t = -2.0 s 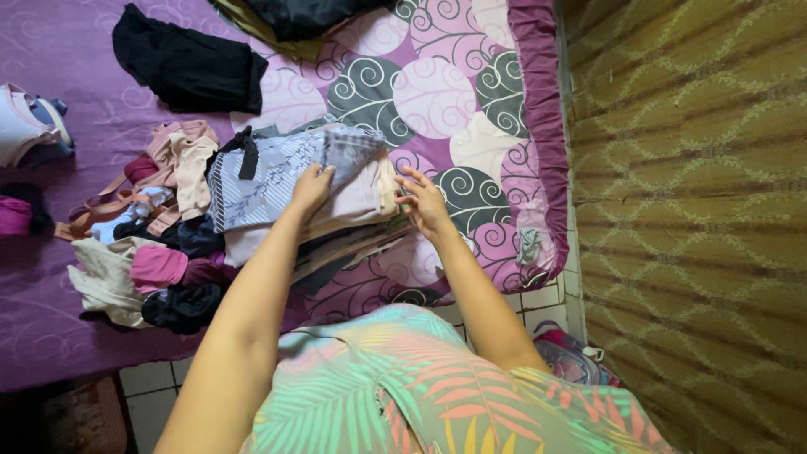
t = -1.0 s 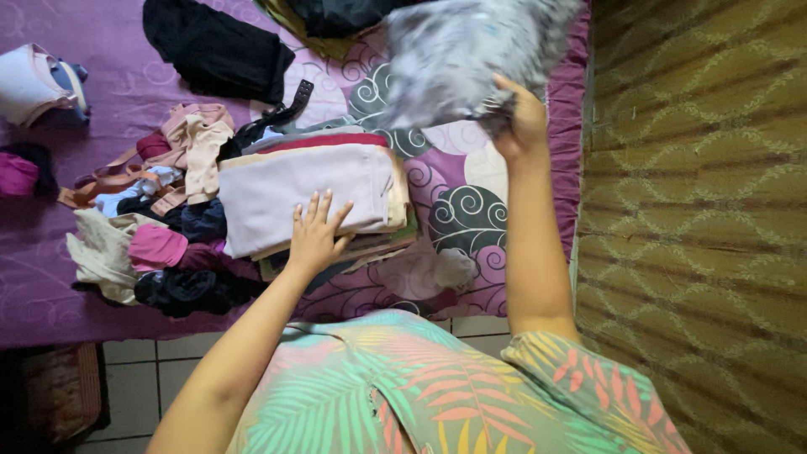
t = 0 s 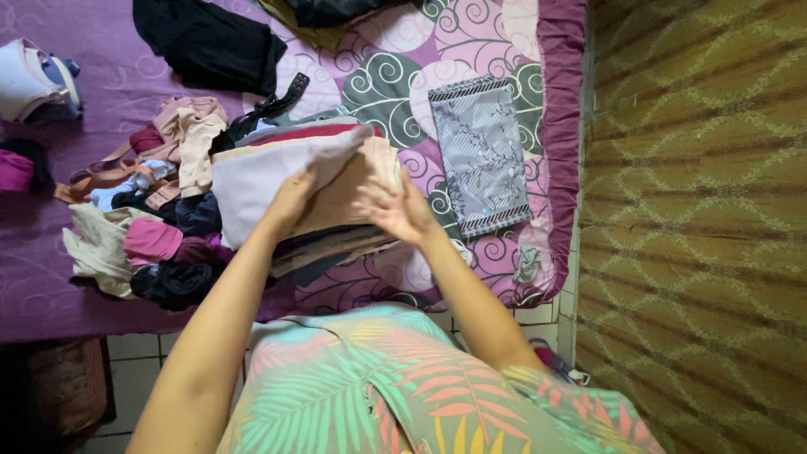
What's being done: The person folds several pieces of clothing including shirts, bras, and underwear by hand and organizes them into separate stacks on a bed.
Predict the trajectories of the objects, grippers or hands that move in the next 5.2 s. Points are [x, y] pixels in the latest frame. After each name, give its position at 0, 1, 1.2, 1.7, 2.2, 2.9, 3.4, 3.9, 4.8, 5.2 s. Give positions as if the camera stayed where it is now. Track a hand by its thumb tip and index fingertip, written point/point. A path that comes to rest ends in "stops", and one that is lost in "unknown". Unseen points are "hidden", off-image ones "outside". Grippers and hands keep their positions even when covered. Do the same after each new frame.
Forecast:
pale lilac folded scarf: [277, 179] [515, 45] [496, 139] [465, 185] [465, 185] [465, 185] [465, 185] [465, 185] hidden hidden
beige folded scarf: [347, 189] [347, 189] [347, 189] [303, 189] [288, 195] [364, 93] [489, 53] [505, 140] [474, 165] [474, 165]
left hand: [313, 170]/[329, 173] [344, 228]/[339, 189] [357, 224]/[350, 185] [340, 182]/[339, 188] [351, 192]/[356, 179] [350, 227]/[339, 195] [303, 217]/[277, 200] [275, 227]/[247, 218] [348, 234]/[342, 198] [340, 192]/[338, 189]
right hand: [407, 173]/[379, 181] [562, 81]/[546, 66] [528, 180]/[520, 172] [450, 210]/[451, 205] [403, 155]/[361, 173] [428, 69]/[412, 64] outside [543, 187]/[539, 191] [373, 157]/[376, 142] [392, 143]/[394, 146]

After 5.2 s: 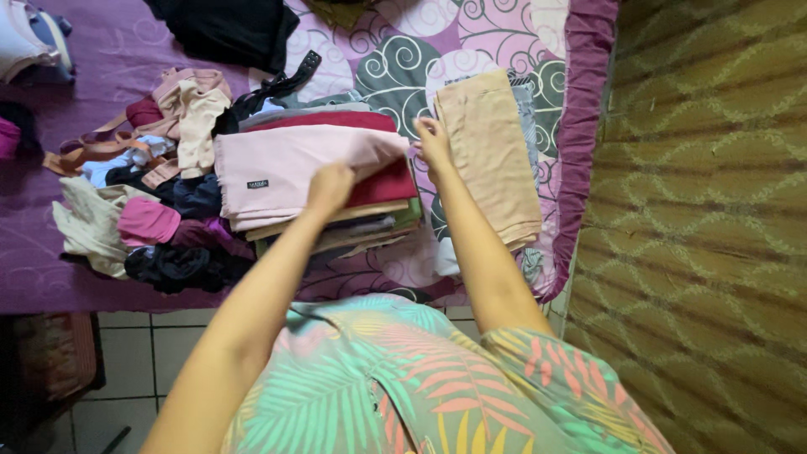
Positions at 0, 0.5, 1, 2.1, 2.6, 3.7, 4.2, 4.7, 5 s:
pink and red folded scarves: [303, 164] [311, 167] [294, 165] [417, 173] [523, 123] [492, 160] stops
blue patterned and navy scarves: hidden hidden hidden [307, 177] [307, 177] [307, 171] [314, 171] [301, 166] [298, 160]
left hand: [353, 173]/[351, 170] [372, 195]/[385, 167] [350, 169]/[354, 146] [448, 277]/[476, 265] [516, 212]/[543, 203] [344, 172]/[342, 161] [375, 210]/[367, 168] [339, 163]/[344, 181] [306, 145]/[313, 149]
right hand: [411, 125]/[412, 128] [399, 165]/[409, 175] [397, 186]/[399, 197] [437, 173]/[408, 168] [563, 178]/[531, 163] [404, 172]/[399, 172] [385, 174]/[384, 175] [384, 175]/[390, 169] [392, 194]/[407, 174]

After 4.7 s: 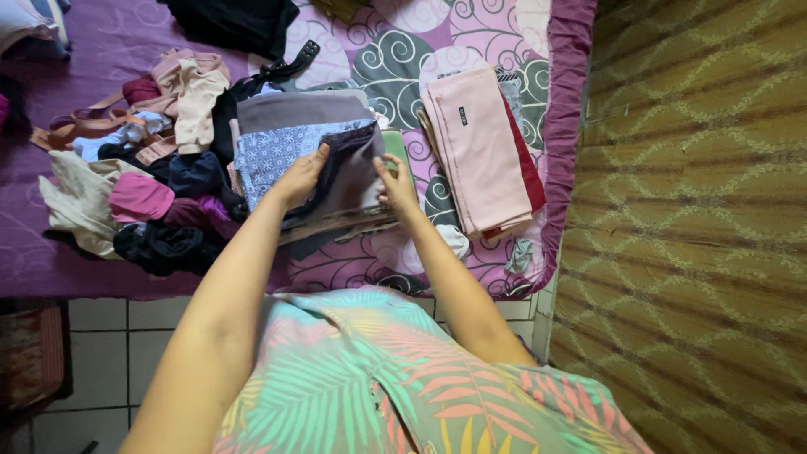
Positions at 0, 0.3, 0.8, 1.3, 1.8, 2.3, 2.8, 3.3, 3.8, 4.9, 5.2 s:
blue patterned and navy scarves: [290, 158] [287, 152] [371, 135] [512, 148] [465, 178] stops
dark mauve folded scarf: [300, 110] [300, 110] [300, 110] [300, 110] [307, 160] [312, 155] [346, 137] [485, 63] [497, 158] [492, 168] [489, 164]
left hand: [329, 153]/[334, 172] [296, 135]/[302, 141] [382, 184]/[388, 172] [303, 213]/[288, 198] [269, 219]/[252, 220] [255, 201]/[254, 202] [329, 157]/[318, 139] [454, 101]/[393, 37] [425, 256]/[425, 238] [357, 219]/[354, 203] [365, 212]/[369, 202]
right hand: [374, 165]/[380, 160] [382, 186]/[397, 165] [402, 128]/[374, 129] [516, 188]/[507, 177] [439, 196]/[440, 191] [371, 185]/[390, 195] [387, 156]/[352, 156] [547, 57]/[526, 47] [550, 189]/[536, 184] [475, 213]/[494, 215] [464, 213]/[489, 216]

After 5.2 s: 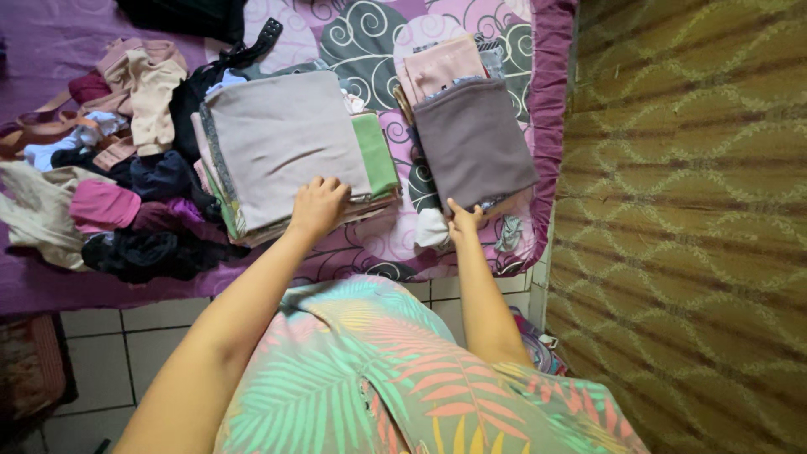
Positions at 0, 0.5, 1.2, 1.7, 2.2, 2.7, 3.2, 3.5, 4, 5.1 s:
dark mauve folded scarf: [473, 144] [470, 137] [384, 126] [380, 101] [297, 58] [313, 185] [317, 164] [321, 165] [321, 164] [294, 151]
left hand: [342, 204]/[346, 192] [367, 201]/[364, 171] [376, 166]/[347, 96] [309, 124]/[306, 94] [198, 90]/[192, 79] [280, 255]/[272, 248] [264, 155]/[251, 147] [277, 187]/[248, 174] [271, 183]/[242, 152] [256, 210]/[222, 171]
right hand: [449, 196]/[476, 198] [463, 178]/[482, 167] [430, 112]/[448, 77] [431, 111]/[450, 55] [433, 99]/[430, 94] [398, 231]/[392, 227] [379, 149]/[387, 140] [378, 171]/[389, 165] [385, 152]/[388, 148] [358, 164]/[372, 138]

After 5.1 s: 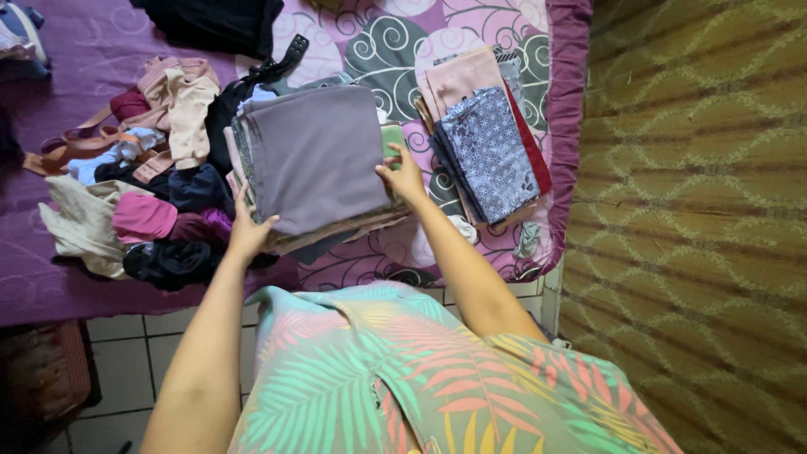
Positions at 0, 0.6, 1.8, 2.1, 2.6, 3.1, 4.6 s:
dark mauve folded scarf: [315, 158] [305, 142] [309, 131] [319, 144] [342, 69] [473, 106] [516, 116]
bundle of light grey and pastel scarves: [315, 230] [349, 160] [344, 148] [368, 167] [319, 127] [514, 135] [445, 155]
left hand: [277, 215]/[246, 178] [337, 165]/[332, 158] [336, 163]/[340, 162] [365, 203]/[354, 168] [322, 123]/[331, 98] [455, 209]/[498, 193] [392, 202]/[396, 177]
right hand: [377, 171]/[391, 145] [382, 162]/[382, 172] [370, 194]/[373, 195] [371, 171]/[366, 173] [387, 131]/[361, 130] [514, 94]/[471, 76] [529, 146]/[553, 134]

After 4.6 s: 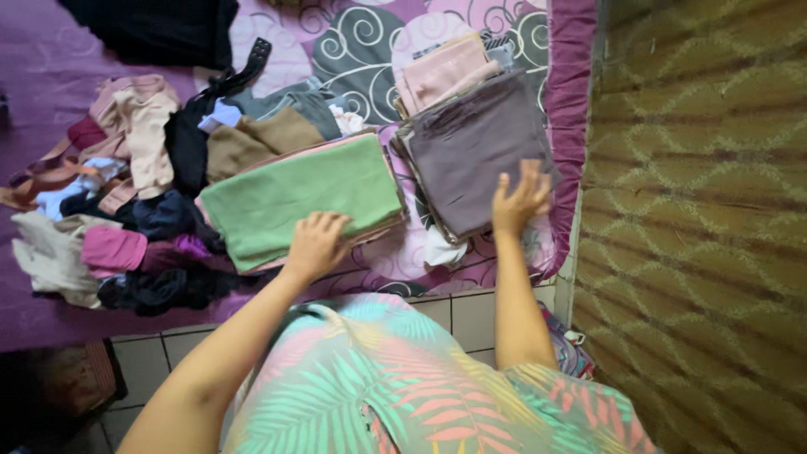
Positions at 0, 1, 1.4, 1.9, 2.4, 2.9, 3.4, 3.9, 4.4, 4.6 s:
dark mauve folded scarf: [479, 151] [456, 173] stops
green folded cloth: [303, 198] [287, 203] [291, 211] [252, 197] [108, 226] [161, 224] [305, 113] outside hidden hidden
dusty pink folded cloth: hidden [264, 222] [264, 222] [264, 222] [264, 222] [264, 222] [264, 222] [264, 222] [283, 221] [292, 246]
left hand: [352, 247]/[354, 222] [325, 198]/[321, 193] [355, 247]/[357, 226] [173, 221]/[225, 199] outside [70, 257]/[91, 239] [207, 131]/[222, 126] [224, 115]/[219, 100] [256, 240]/[249, 225] [258, 245]/[251, 230]
right hand: [500, 177]/[524, 163] [383, 194]/[393, 183] [374, 180]/[345, 193] [269, 227]/[264, 204] [162, 257]/[149, 224] [188, 238]/[183, 227] [381, 97]/[385, 81] outside [398, 209]/[414, 203] [406, 214]/[419, 208]

